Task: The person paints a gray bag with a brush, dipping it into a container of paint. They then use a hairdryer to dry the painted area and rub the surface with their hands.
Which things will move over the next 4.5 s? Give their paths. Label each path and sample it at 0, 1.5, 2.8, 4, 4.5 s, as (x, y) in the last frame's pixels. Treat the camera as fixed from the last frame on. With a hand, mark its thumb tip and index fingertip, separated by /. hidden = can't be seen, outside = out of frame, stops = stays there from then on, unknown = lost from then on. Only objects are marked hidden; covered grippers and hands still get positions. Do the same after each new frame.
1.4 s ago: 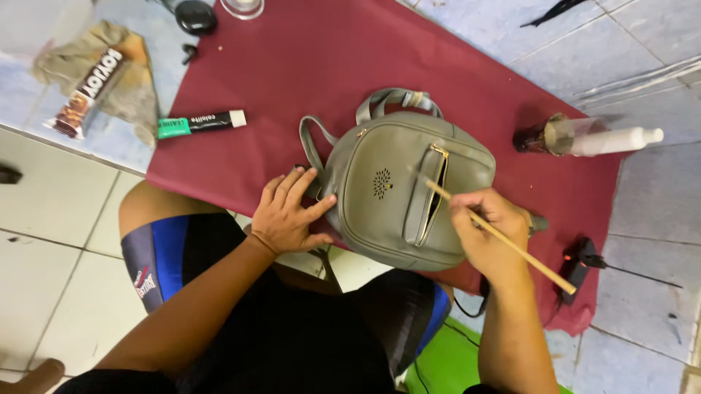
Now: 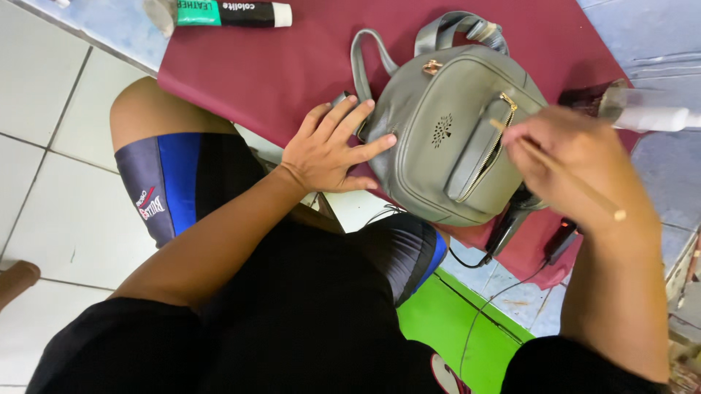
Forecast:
long wooden paintbrush: (556, 167) (503, 272) (485, 258) (487, 243) (539, 247)
right hand: (518, 138)/(515, 157) (482, 239)/(480, 241) (472, 224)/(471, 225) (471, 211)/(473, 210) (502, 204)/(501, 205)

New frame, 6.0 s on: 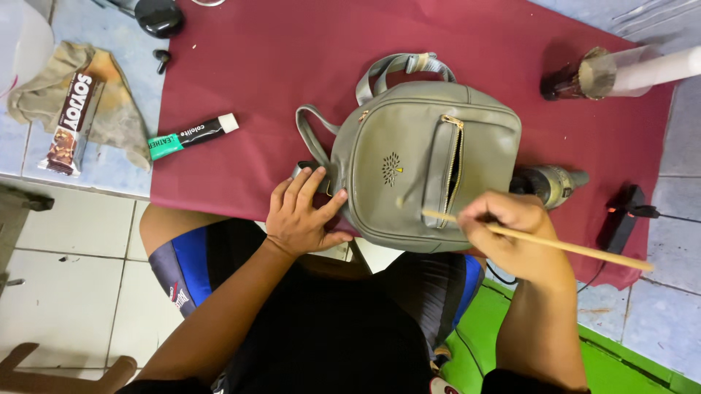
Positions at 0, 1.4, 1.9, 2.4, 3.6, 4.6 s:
long wooden paintbrush: (524, 235) (682, 93) (634, 133) (626, 124) (550, 205) (493, 220)
left hand: (354, 242)/(346, 191) (350, 231)/(327, 174) (353, 230)/(333, 173) (351, 223)/(332, 178) (353, 234)/(346, 191) (353, 235)/(346, 193)
right hand: (462, 220)/(466, 231) (660, 83)/(658, 87) (642, 105)/(635, 122) (636, 102)/(627, 119) (474, 195)/(470, 196) (440, 193)/(437, 199)

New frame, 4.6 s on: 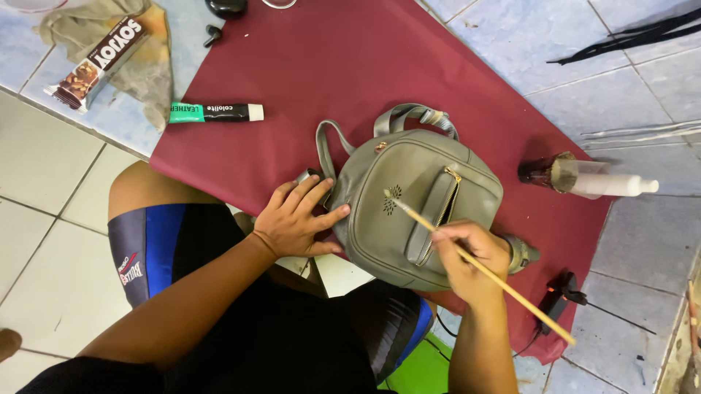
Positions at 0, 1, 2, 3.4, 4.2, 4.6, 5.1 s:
long wooden paintbrush: (479, 266) (433, 252) (451, 239) (456, 258) (481, 255) (476, 267) (466, 272)
right hand: (437, 231)/(434, 235) (416, 216)/(415, 222) (440, 199)/(436, 202) (436, 221)/(435, 221) (454, 218)/(452, 219) (422, 240)/(424, 244) (414, 245)/(414, 249)

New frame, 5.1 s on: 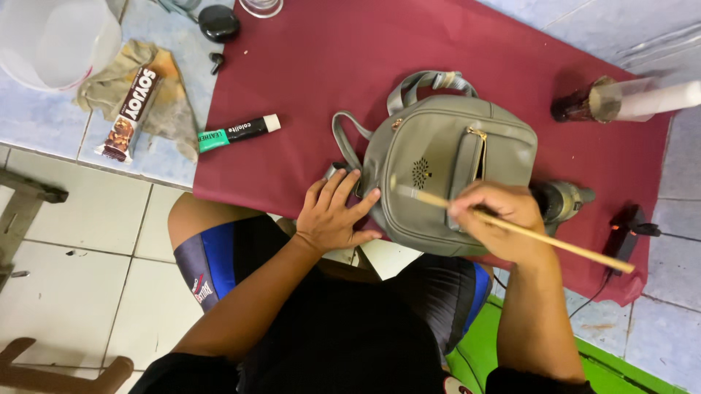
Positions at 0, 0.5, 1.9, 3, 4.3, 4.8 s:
long wooden paintbrush: (510, 227) (559, 251) (493, 305) (505, 258) (666, 125) (646, 140)
left hand: (382, 237)/(381, 191) (386, 239)/(381, 191) (380, 237)/(382, 191) (379, 233)/(376, 187) (376, 232)/(357, 177) (375, 231)/(357, 174)
right hand: (451, 212)/(452, 215) (490, 240)/(490, 240) (465, 249)/(469, 256) (465, 227)/(464, 224) (653, 113)/(646, 116) (652, 124)/(645, 120)

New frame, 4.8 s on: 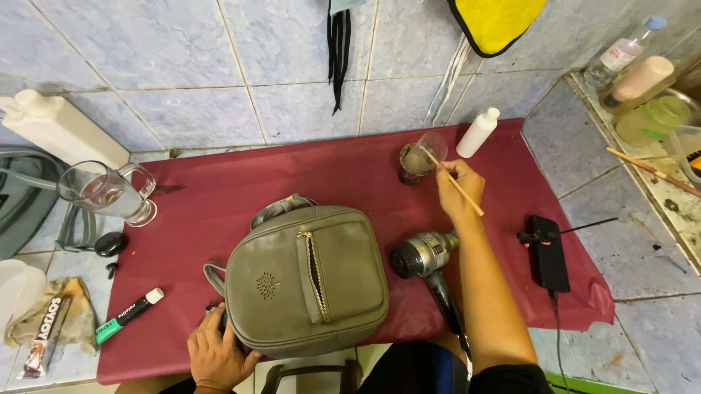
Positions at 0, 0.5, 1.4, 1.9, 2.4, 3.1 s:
long wooden paintbrush: (450, 178) (458, 189) (323, 271) (314, 252) (323, 274) (329, 293)
left hand: (265, 351)/(231, 307) (262, 354)/(236, 314) (254, 354)/(232, 318) (248, 358)/(227, 321) (249, 357)/(228, 319) (177, 337)/(142, 314)
right hand: (442, 167)/(440, 166) (451, 176)/(448, 173) (295, 272)/(288, 273) (285, 257)/(282, 257) (299, 284)/(294, 287) (297, 293)/(292, 293)

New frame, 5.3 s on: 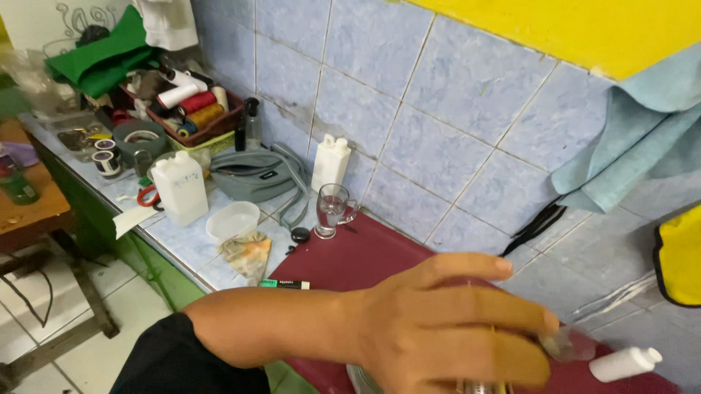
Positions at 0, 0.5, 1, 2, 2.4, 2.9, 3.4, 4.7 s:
long wooden paintbrush: hidden hidden outside (463, 386) (472, 380) (455, 390) outside (430, 362)
Soyjoy snack bar: (482, 385) (438, 353) (364, 338) (250, 261) (243, 264) stops
left hand: (500, 389)/(544, 376) outside/(461, 389) (342, 368)/(394, 371) (271, 273)/(264, 248) (354, 359)/(357, 317) (354, 388)/(368, 337) (355, 387)/(369, 337) (345, 371)/(352, 315)

